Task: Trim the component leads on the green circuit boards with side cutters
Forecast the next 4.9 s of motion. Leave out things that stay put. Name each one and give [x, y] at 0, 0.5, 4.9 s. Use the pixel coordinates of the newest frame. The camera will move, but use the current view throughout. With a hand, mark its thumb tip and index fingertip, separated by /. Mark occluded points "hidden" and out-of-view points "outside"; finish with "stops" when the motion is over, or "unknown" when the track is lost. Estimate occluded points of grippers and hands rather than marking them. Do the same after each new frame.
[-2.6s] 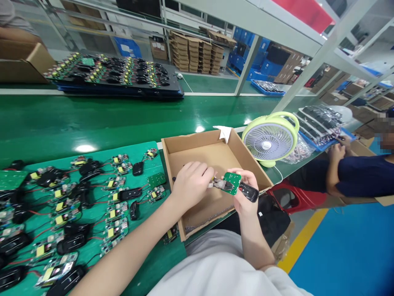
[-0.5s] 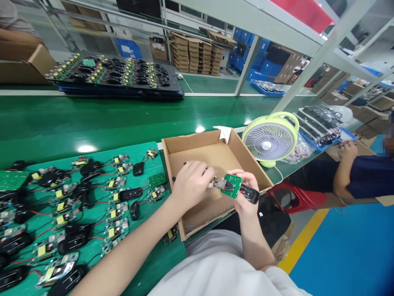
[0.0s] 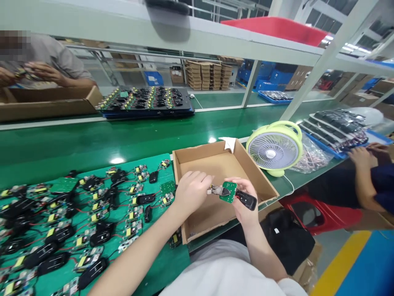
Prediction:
side cutters with black, white and yellow handles: [211, 190] [208, 192] [141, 226]
left hand: [211, 177]/[208, 186] [201, 195]/[205, 198] [160, 233]/[144, 209]

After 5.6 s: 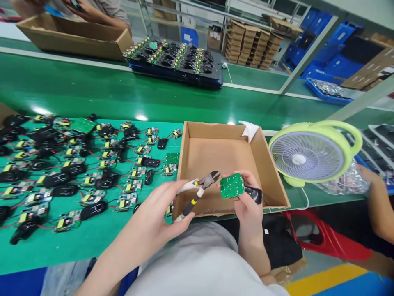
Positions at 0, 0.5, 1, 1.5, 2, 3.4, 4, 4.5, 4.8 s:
side cutters with black, white and yellow handles: [197, 190] [200, 204] [198, 208] [198, 208] [197, 207] [199, 198] stops
green circuit board with black plug housing: [237, 187] [234, 191] [231, 196] [231, 199] [232, 201] [232, 197] stops
left hand: [189, 209]/[191, 183] [189, 223]/[195, 194] [185, 224]/[195, 196] [186, 220]/[198, 197] [185, 218]/[196, 194] [186, 208]/[198, 184] [188, 205]/[196, 185] [191, 202]/[197, 182] [189, 202]/[196, 182]
right hand: [239, 190]/[235, 175] [234, 194]/[233, 178] [231, 199]/[230, 183] [232, 203]/[228, 186] [232, 205]/[226, 186] [232, 199]/[228, 183] stops

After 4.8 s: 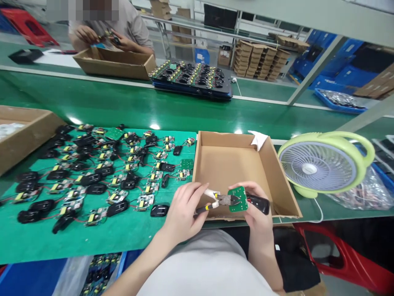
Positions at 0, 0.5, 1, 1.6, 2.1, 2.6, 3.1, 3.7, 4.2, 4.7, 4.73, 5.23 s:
side cutters with black, white and yellow handles: [212, 201] [212, 201] [211, 200] [211, 201] [216, 187] [215, 185] [216, 190] [216, 191] [216, 192] [217, 187] [217, 187] [206, 178]
green circuit board with black plug housing: [243, 201] [241, 200] [240, 200] [241, 201] [244, 191] [246, 190] [246, 191] stops
left hand: [202, 205]/[209, 186] [201, 204]/[209, 186] [202, 202]/[208, 189] [198, 202]/[207, 195] [207, 182]/[204, 187] [201, 185]/[211, 176] [202, 189]/[207, 191] [206, 190]/[206, 190] [206, 191]/[205, 193] [205, 186]/[205, 190] [205, 186]/[206, 189] [202, 187]/[206, 185]
right hand: [243, 201]/[240, 187] [242, 203]/[238, 188] [240, 202]/[237, 187] [241, 203]/[237, 188] [245, 192]/[243, 179] [247, 191]/[245, 178] [247, 191]/[245, 178] [247, 193]/[244, 180] stops

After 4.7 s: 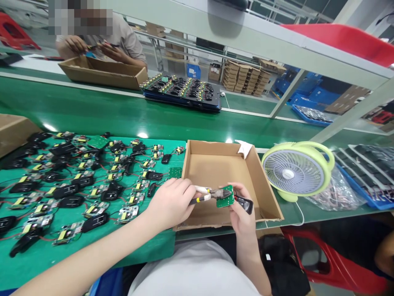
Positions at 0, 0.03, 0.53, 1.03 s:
side cutters with black, white and yellow handles: [204, 194] [204, 194] [194, 185] [149, 185]
left hand: [192, 194]/[193, 197] [192, 193]/[193, 196] [189, 194]/[193, 192] [141, 177]/[158, 187]

